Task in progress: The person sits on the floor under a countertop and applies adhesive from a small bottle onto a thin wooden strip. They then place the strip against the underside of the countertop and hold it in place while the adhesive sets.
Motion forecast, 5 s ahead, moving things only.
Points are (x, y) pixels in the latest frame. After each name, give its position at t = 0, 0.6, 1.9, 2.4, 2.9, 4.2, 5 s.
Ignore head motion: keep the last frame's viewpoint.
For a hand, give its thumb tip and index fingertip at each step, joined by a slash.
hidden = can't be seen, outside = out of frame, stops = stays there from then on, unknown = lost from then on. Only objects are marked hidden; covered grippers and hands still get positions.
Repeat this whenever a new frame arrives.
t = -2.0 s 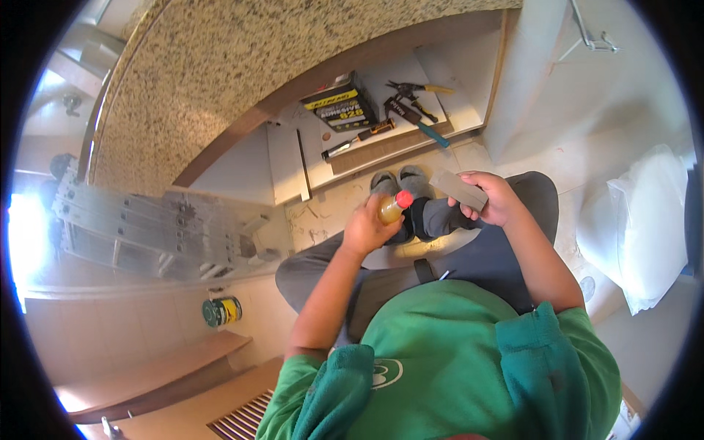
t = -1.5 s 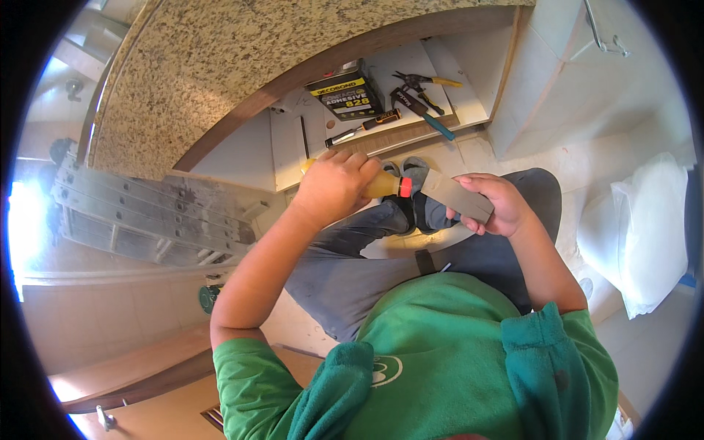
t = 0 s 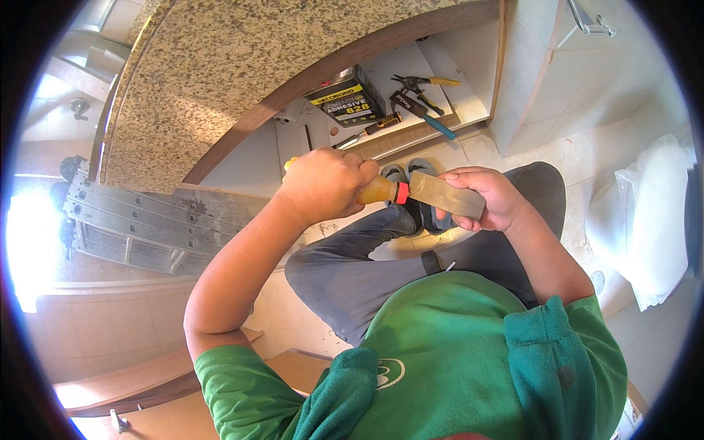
small adhesive bottle with red cap: (368, 189) (367, 189) (364, 220) (384, 220) (381, 220) stops
short flat laminate spreader piece: (447, 196) (443, 203) (466, 172) (480, 142) (502, 136) (492, 139) (491, 137)
left hand: (354, 205)/(356, 178) (355, 205)/(355, 179) (384, 223)/(365, 208) (400, 226)/(383, 209) (397, 226)/(384, 214) (395, 228)/(384, 221) (395, 229)/(384, 220)
right hand: (450, 174)/(430, 188) (446, 185)/(426, 195) (480, 168)/(458, 159) (480, 136)/(481, 130) (497, 135)/(503, 127) (489, 137)/(496, 131) (487, 130)/(494, 126)

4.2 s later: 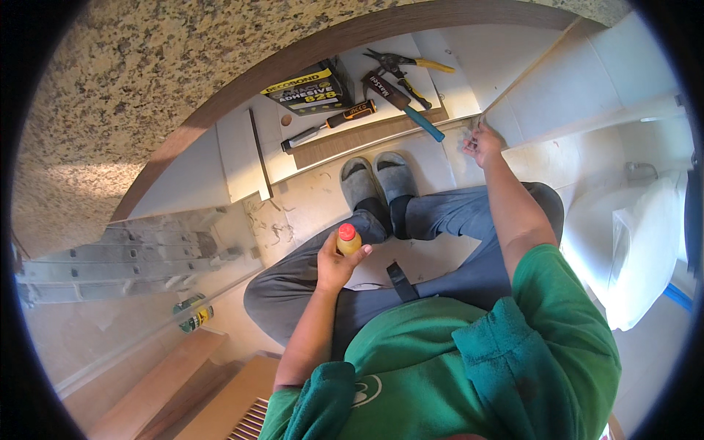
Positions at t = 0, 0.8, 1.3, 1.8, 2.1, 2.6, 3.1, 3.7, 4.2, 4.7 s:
short flat laminate spreader piece: (475, 132) (475, 131) (475, 126) (484, 128) (481, 121) (483, 107) (480, 126) (491, 116) (505, 114) (495, 94)
right hand: (473, 131)/(479, 122) (472, 123)/(479, 117) (479, 118)/(477, 113) (491, 121)/(485, 120) (484, 118)/(486, 109) (476, 106)/(488, 99) (485, 119)/(482, 119) (497, 108)/(489, 109) (513, 109)/(503, 103) (484, 97)/(491, 90)

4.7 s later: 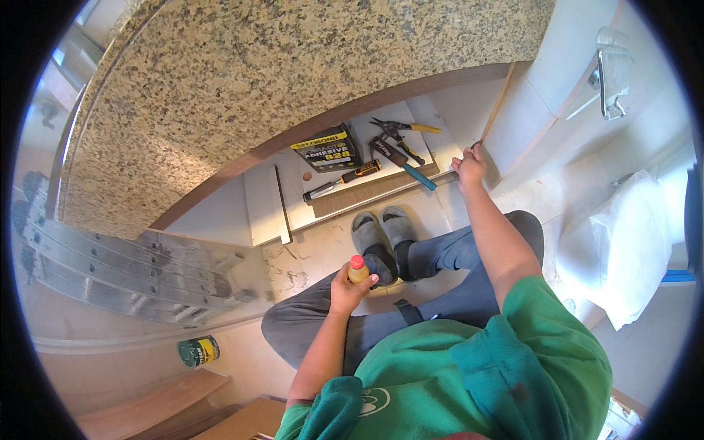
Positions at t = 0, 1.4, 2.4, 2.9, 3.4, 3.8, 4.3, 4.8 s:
small adhesive bottle with red cap: (357, 271) (338, 259) (287, 204) (285, 211) stops
short flat laminate spreader piece: (475, 146) (437, 223) (448, 212) (405, 223) (344, 221) (330, 210) hidden hidden
left hand: (376, 276)/(363, 269) (353, 255)/(332, 251) (305, 199)/(295, 202) (396, 243)/(399, 244) (339, 221)/(343, 220) (334, 210)/(335, 207) (384, 210)/(389, 220) unknown
right hand: (466, 150)/(472, 143) (442, 229)/(438, 223) (451, 217)/(449, 211) (413, 215)/(403, 216) (498, 225)/(500, 213) (497, 228)/(499, 220) (490, 233)/(494, 225) (489, 236)/(494, 229)

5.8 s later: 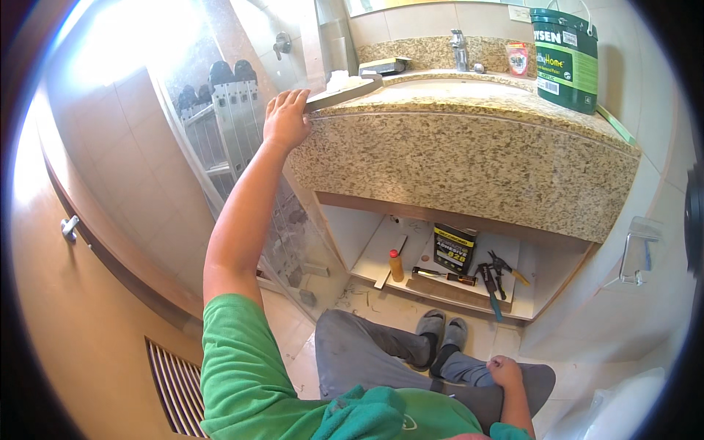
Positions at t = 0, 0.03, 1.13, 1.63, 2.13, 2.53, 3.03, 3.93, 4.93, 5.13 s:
long thin wood-grain strip: (343, 93) (342, 93) (462, 168) (513, 295) (508, 309) (500, 322) (488, 317) (473, 322) (515, 324) (520, 323)
left hand: (311, 114)/(311, 90) (306, 117)/(306, 93) (356, 208)/(359, 180) (431, 344)/(434, 328) (434, 354)/(435, 339) (433, 359)/(438, 344) (427, 321)/(430, 330) (463, 290)/(477, 288) (462, 353)/(463, 338) (460, 351)/(463, 335)
right hand: (488, 365)/(492, 363) (488, 365)/(492, 363) (519, 321)/(506, 310) (573, 246)/(528, 223) (567, 244)/(539, 230) (557, 241)/(530, 231) (489, 288)/(469, 283) (466, 312)/(445, 316) (606, 279)/(579, 250) (621, 283)/(596, 251)

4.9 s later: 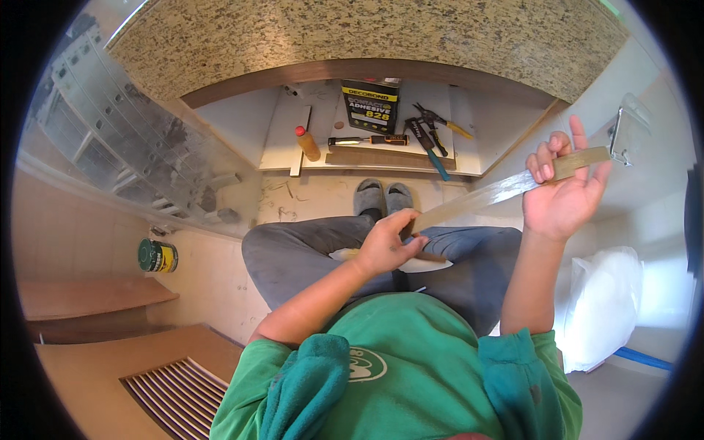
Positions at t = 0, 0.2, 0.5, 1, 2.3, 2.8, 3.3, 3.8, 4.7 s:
long thin wood-grain strip: (484, 198) (489, 196) (488, 189) (507, 185) (482, 110) (494, 149) (477, 159) (465, 160) (437, 118)
left hand: (425, 241)/(421, 222) (420, 235)/(417, 214) (440, 227)/(440, 195) (494, 192)/(490, 185) (526, 89)/(514, 103) (524, 129)/(509, 140) (518, 138)/(505, 146) (516, 142)/(502, 149) (422, 86)/(435, 96)
right hand: (608, 161)/(568, 116) (625, 171)/(589, 121) (590, 159)/(555, 132) (554, 145)/(528, 125) (476, 190)/(469, 194) (466, 193)/(464, 201) (460, 205)/(461, 209) (461, 208)/(460, 211) (459, 216)/(457, 214)

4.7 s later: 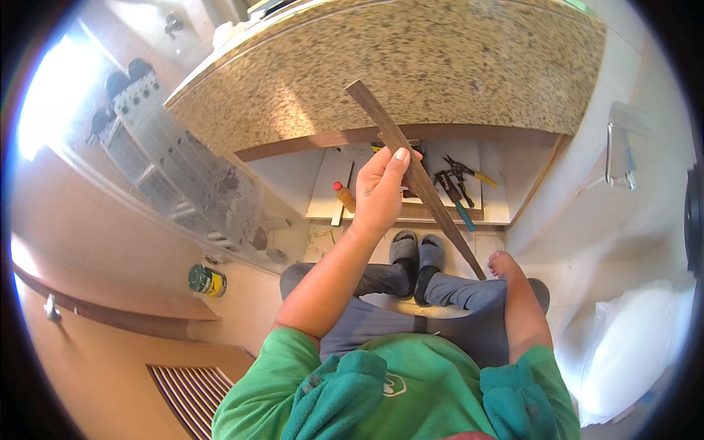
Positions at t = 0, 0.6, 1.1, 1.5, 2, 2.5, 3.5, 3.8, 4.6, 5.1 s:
long thin wood-grain strip: (418, 178) (395, 181) (394, 184) (395, 185) (426, 210) (450, 219) (438, 217) (440, 218) (426, 229) (415, 193)
left hand: (400, 152)/(417, 159) (375, 149)/(390, 156) (373, 149)/(388, 156) (376, 147)/(388, 159) (423, 180)/(422, 201) (455, 213)/(447, 218) (437, 167)/(435, 163) (410, 141)/(413, 148) (438, 221)/(432, 219) (407, 201)/(408, 188)
right hand: (488, 266)/(487, 264) (491, 262)/(490, 262) (491, 262)/(490, 262) (490, 261)/(489, 262) (477, 216)/(469, 214) (463, 176)/(468, 173) (457, 165)/(461, 164) (458, 167)/(461, 167) (446, 170)/(453, 154) (448, 196)/(442, 169)

